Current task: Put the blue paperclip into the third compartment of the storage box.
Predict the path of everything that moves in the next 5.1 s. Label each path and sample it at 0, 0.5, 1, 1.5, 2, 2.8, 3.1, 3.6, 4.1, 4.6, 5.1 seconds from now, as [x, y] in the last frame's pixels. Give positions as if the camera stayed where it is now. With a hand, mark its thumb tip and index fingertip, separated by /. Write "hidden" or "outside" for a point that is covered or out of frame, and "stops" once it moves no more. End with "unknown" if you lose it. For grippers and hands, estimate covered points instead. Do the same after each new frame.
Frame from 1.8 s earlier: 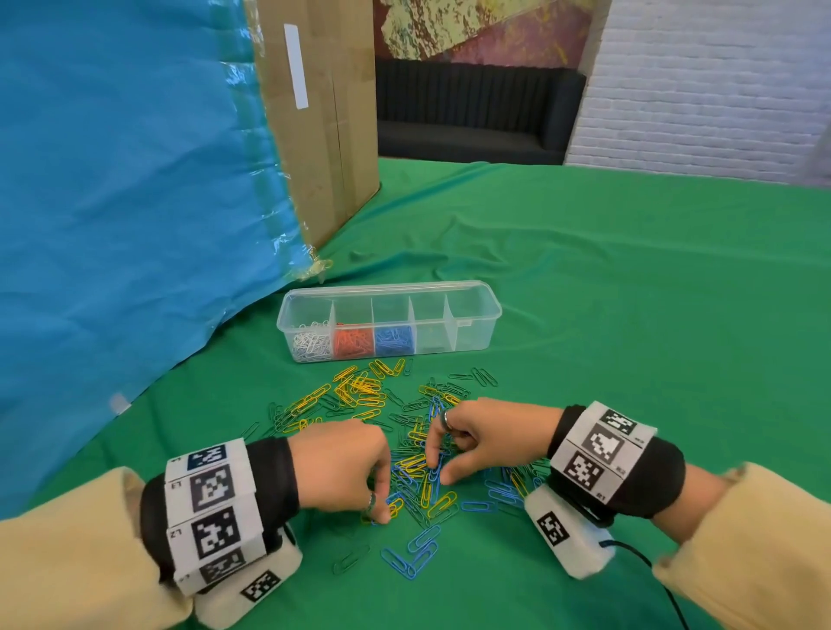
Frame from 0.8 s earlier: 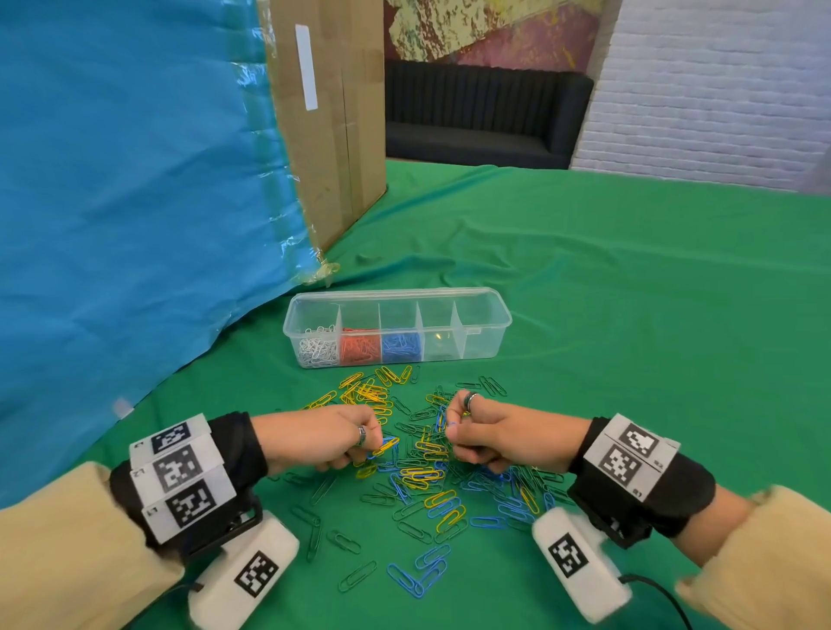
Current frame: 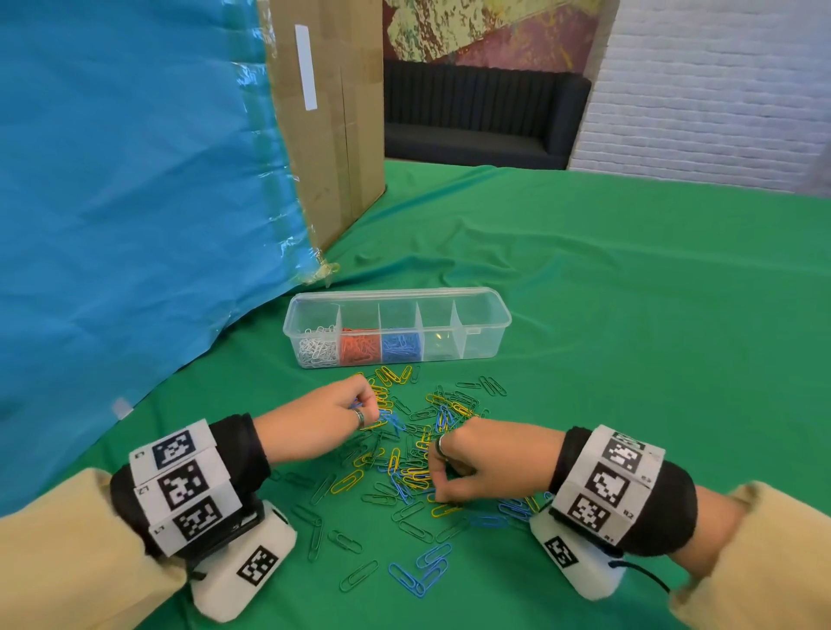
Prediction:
bunch of blue paperclips: [388, 418] [379, 392] [355, 380] [339, 407] hidden hidden [354, 410] [360, 412] [364, 398] [367, 385] [370, 371]
bunch of blue paperclips: hidden [459, 412] [471, 410] hidden hidden hidden hidden [469, 391] [477, 393] [487, 395] [496, 397]
left hand: [378, 409]/[375, 415] [388, 383]/[371, 388] [379, 364]/[374, 368] [376, 376]/[368, 389] [382, 456]/[386, 448] [396, 462]/[389, 454] [387, 433]/[375, 427] [395, 391]/[381, 396] [402, 490]/[409, 477] [402, 471]/[398, 470] [399, 354]/[392, 360]
right hand: [435, 488]/[441, 487] [421, 378]/[444, 403] [445, 380]/[437, 389] [434, 365]/[425, 377] [418, 392]/[420, 382] [410, 394]/[415, 379] [416, 389]/[436, 392] [436, 374]/[450, 385] [464, 517]/[462, 499] [480, 523]/[492, 512] [472, 376]/[486, 386]

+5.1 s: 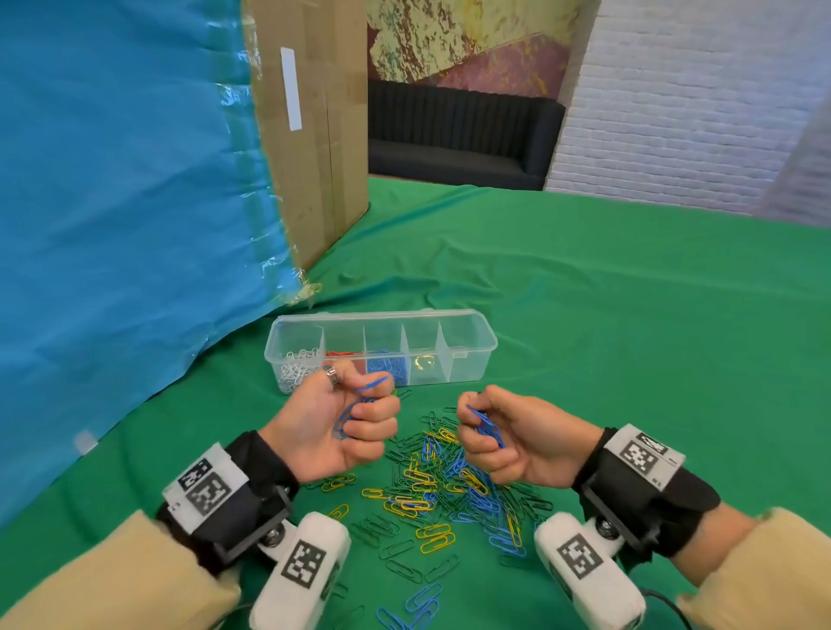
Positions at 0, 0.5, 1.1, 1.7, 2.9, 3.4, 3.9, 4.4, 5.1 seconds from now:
bunch of blue paperclips: [357, 403] [342, 381] [311, 377] [372, 327] hidden hidden hidden hidden hidden
bunch of blue paperclips: [486, 426] [428, 321] hidden hidden hidden hidden hidden hidden hidden
bunch of blue paperclips: hidden hidden hidden hidden [422, 614] [428, 594] hidden hidden hidden
left hand: [387, 384]/[380, 391] [361, 368]/[359, 360] [340, 328]/[321, 364] [371, 300]/[384, 294] outside/[433, 591] [418, 606]/[440, 557] [425, 518]/[446, 538] [452, 577]/[450, 564] [440, 529]/[449, 534]
right hand: [461, 404]/[475, 415] [416, 304]/[412, 309] [413, 319]/[402, 316] [448, 349]/[431, 350] [514, 580]/[490, 541] [555, 579]/[529, 527] [555, 562]/[549, 542] [543, 560]/[539, 552] [540, 510]/[539, 529]

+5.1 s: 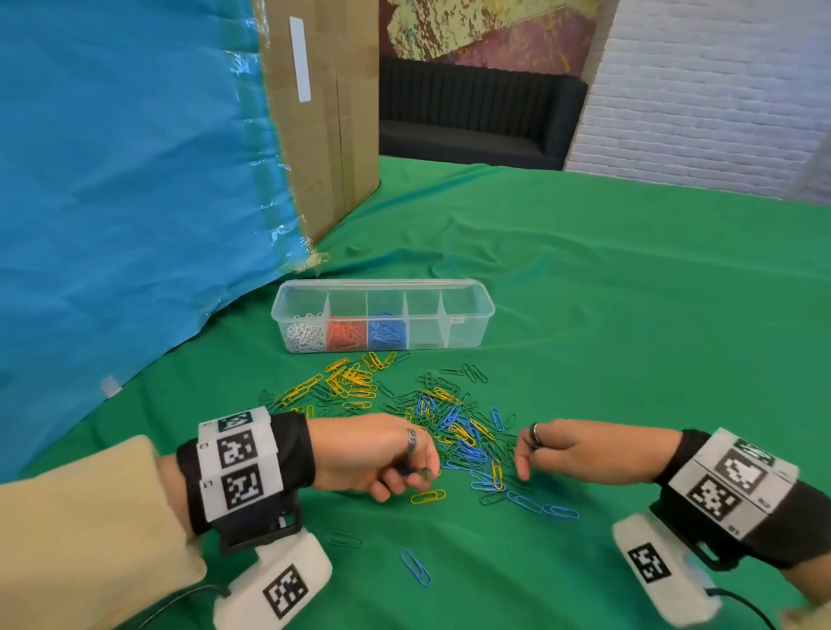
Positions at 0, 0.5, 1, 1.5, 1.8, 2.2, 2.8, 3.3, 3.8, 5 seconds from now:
bunch of blue paperclips: hidden hidden [425, 525] [413, 384] [410, 380] [411, 354] hidden hidden [450, 386] hidden
bunch of blue paperclips: hidden hidden [546, 460] [543, 445] [542, 436] [540, 425] hidden hidden [517, 402] hidden
left hand: [426, 468]/[433, 472] [414, 577]/[436, 544] [425, 530]/[413, 518] [416, 386]/[405, 396] [412, 379]/[399, 392] [419, 354]/[407, 357] [472, 420]/[485, 435] [474, 446]/[465, 445] [447, 397]/[462, 386] [396, 349]/[406, 342]
right hand: [524, 460]/[522, 477] [541, 510]/[558, 508] [521, 445]/[534, 443] [515, 503]/[524, 497] [510, 479]/[527, 481] [501, 401]/[518, 419] [489, 478]/[492, 470] [496, 482]/[503, 482] [507, 394]/[510, 395] [484, 442]/[494, 423]

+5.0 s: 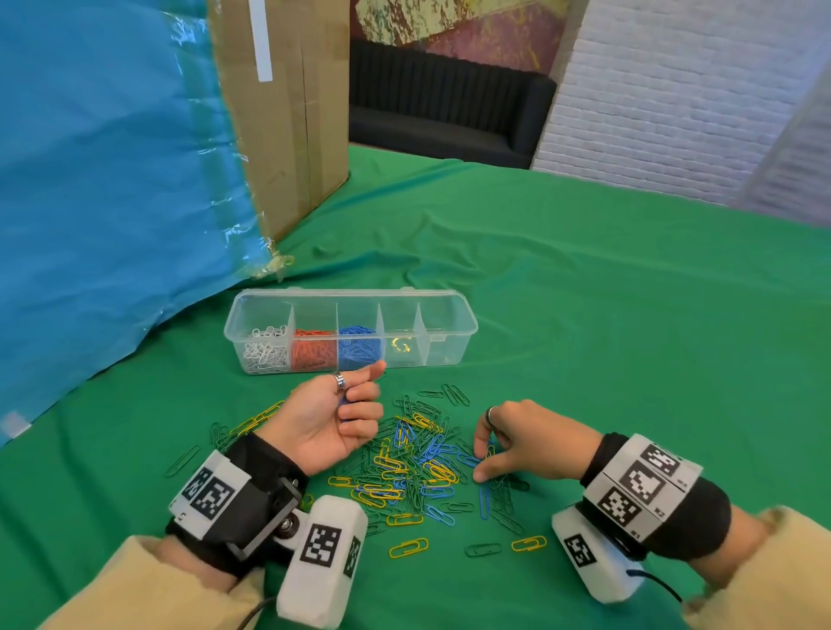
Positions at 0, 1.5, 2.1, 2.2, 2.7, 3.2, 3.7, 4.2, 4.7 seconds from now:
bunch of blue paperclips: hidden hidden hidden hidden [415, 426] [374, 376] [359, 368] [292, 381] [304, 376]
bunch of blue paperclips: hidden hidden hidden hidden [483, 427] [472, 417] [460, 407] [449, 396] hidden
left hand: [372, 374]/[384, 366] [438, 441]/[425, 420] [417, 437]/[407, 417] [413, 443]/[409, 411] [415, 421]/[405, 422] [377, 388]/[379, 396] [359, 375]/[362, 379] [323, 334]/[301, 363] [322, 361]/[344, 346]
right hand: [469, 477]/[480, 455] [470, 449]/[487, 439] [465, 404]/[485, 417] [460, 405]/[480, 417] [460, 399]/[483, 417] [455, 420]/[455, 442] [442, 437]/[455, 441] [416, 348]/[441, 379] [389, 408]/[400, 404]

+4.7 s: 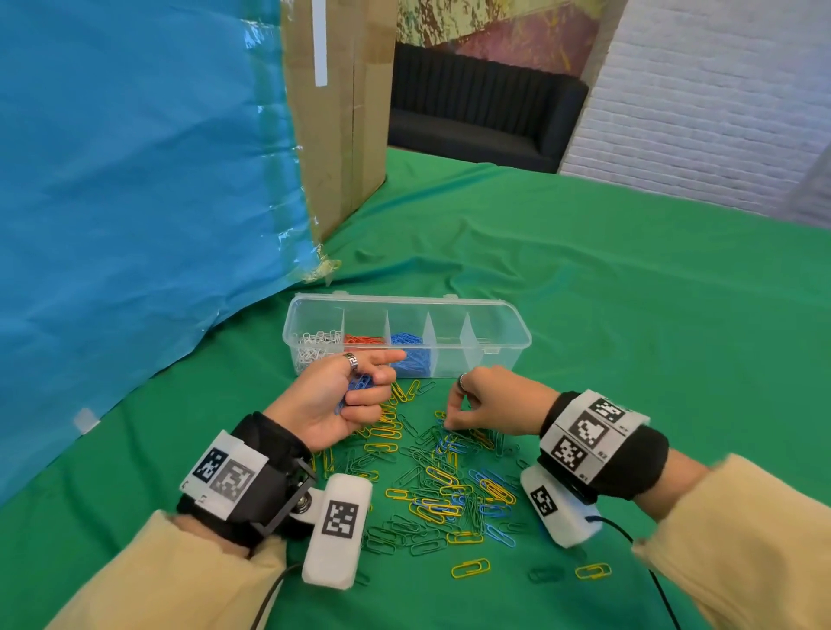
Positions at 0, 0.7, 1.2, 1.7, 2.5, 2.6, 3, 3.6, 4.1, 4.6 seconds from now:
bunch of blue paperclips: [360, 384] hidden hidden [380, 384] [378, 353] [377, 349] [376, 334] [398, 325] hidden hidden
bunch of blue paperclips: hidden hidden hidden [483, 414] [488, 404] [489, 403] [488, 349] [442, 323] hidden hidden
left hand: [377, 370]/[400, 356] [375, 358]/[387, 375] [369, 380]/[361, 393] [418, 358]/[402, 370] [422, 390]/[426, 401] [406, 390]/[417, 408] [411, 323]/[434, 312] [390, 276]/[396, 309] [416, 312]/[430, 304] [383, 444]/[417, 435]
right hand: [441, 420]/[450, 416] [446, 418]/[452, 413] [455, 423]/[462, 423] [469, 398]/[501, 398] [456, 387]/[471, 391] [466, 381]/[480, 385] [462, 311]/[468, 324] [455, 278]/[434, 299] [474, 311]/[457, 318] [499, 457]/[482, 448]

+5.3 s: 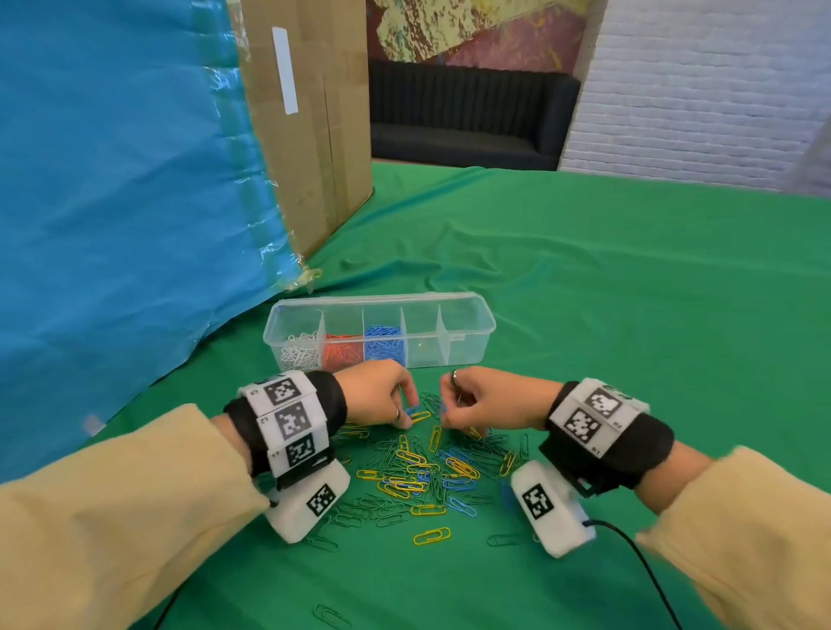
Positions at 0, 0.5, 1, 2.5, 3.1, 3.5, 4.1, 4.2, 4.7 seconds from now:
small bunch of blue paperclips: [410, 412] hidden hidden [359, 398] hidden hidden hidden hidden [378, 389]
left hand: [414, 423]/[417, 406] [401, 398]/[408, 397] [387, 439]/[394, 431] [378, 384]/[365, 396] [389, 433]/[377, 430] [375, 402]/[363, 428] [392, 415]/[385, 413] [391, 404]/[380, 405] [390, 378]/[392, 383]
right hand: [442, 420]/[452, 414] [474, 426]/[470, 436] [452, 445]/[464, 447] [469, 372]/[474, 374] [435, 415]/[428, 442] [441, 409]/[439, 438] [435, 446]/[448, 442] [433, 462]/[450, 453] [446, 426]/[457, 431]

